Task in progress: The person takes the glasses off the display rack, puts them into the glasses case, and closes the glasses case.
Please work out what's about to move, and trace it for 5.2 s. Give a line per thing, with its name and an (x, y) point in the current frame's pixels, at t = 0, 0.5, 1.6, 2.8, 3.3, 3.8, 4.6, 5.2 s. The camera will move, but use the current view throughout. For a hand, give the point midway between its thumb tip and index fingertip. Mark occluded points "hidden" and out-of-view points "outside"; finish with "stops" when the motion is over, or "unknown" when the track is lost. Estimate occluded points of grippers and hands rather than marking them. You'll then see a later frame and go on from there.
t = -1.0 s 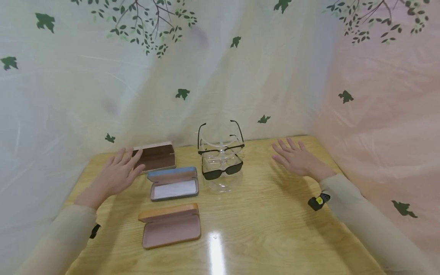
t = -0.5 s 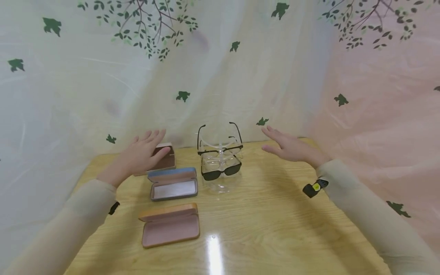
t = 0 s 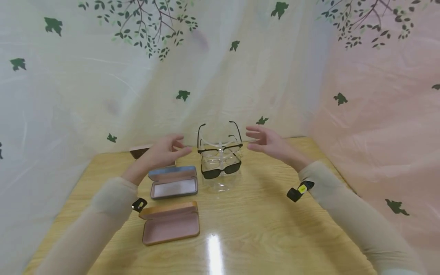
black half-rim eyeglasses: (221, 148) (221, 148) (221, 147) (220, 159) (222, 168) stops
left hand: (189, 143) (199, 154) (201, 152) (198, 164) (203, 169) (204, 176) (205, 176) (206, 170)
right hand: (247, 137) (242, 140) (241, 138) (246, 148) (248, 154) (248, 158) (246, 160) (244, 161)

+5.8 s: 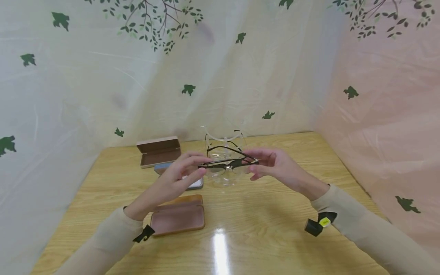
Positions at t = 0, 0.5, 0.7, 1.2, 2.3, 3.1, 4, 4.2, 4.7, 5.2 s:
black half-rim eyeglasses: (228, 166) (228, 167) (227, 167) (228, 170) (210, 177) (186, 212) (177, 218) stops
left hand: (208, 168) (206, 163) (205, 163) (201, 170) (185, 179) (164, 214) (156, 219) (156, 219) (155, 218) (149, 214)
right hand: (248, 161) (247, 163) (246, 166) (244, 168) (231, 175) (209, 206) (204, 212) (204, 211) (205, 210) (208, 202)

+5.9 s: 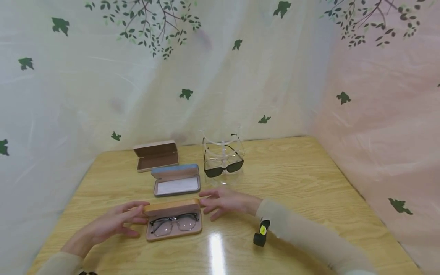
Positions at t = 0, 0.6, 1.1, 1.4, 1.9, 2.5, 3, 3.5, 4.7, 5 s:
left hand: (145, 206) (146, 207) (148, 206) (149, 205) (149, 204) (150, 210) (151, 214) (153, 219) (169, 191) (188, 170)
right hand: (201, 198) (199, 201) (197, 202) (196, 199) (196, 198) (197, 201) (197, 203) (196, 211) (215, 185) (237, 161)

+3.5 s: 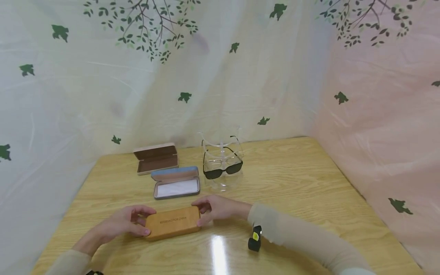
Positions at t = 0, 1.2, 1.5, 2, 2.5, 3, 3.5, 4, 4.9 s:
thin metal-frame eyeglasses: (222, 158) (222, 158) (222, 158) (222, 158) (222, 158) (223, 158) (223, 158) (222, 157) (222, 181)
left hand: (152, 221) (168, 194) (187, 172) (200, 157) (206, 160) (206, 161) (206, 160) (208, 162) (199, 174)
right hand: (195, 214) (214, 187) (235, 162) (250, 150) (246, 152) (245, 153) (245, 150) (245, 150) (244, 171)

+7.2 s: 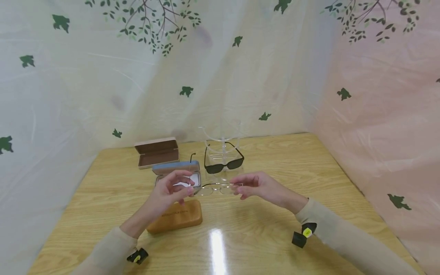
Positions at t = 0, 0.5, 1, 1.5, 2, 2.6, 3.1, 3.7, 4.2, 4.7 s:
thin metal-frame eyeglasses: (216, 187) (216, 186) (216, 184) (216, 183) (217, 183) (216, 182) (216, 183) (215, 184) (202, 176) (182, 169)
left hand: (192, 183) (189, 175) (192, 177) (193, 178) (192, 178) (196, 184) (196, 189) (194, 188) (179, 177) (162, 169)
right hand: (235, 187) (235, 184) (236, 183) (237, 182) (237, 181) (236, 178) (234, 175) (232, 180) (220, 175) (201, 169)

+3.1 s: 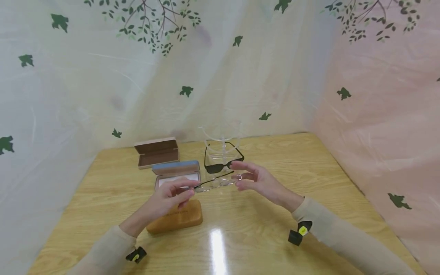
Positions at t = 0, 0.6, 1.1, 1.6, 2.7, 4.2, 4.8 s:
thin metal-frame eyeglasses: (217, 183) (216, 184) (202, 176) (183, 169) (178, 180) stops
left hand: (197, 189) (194, 188) (179, 177) (162, 169) (160, 178) (156, 179) (151, 168)
right hand: (235, 175) (232, 180) (220, 175) (202, 169) (195, 179) (200, 176) (196, 169)

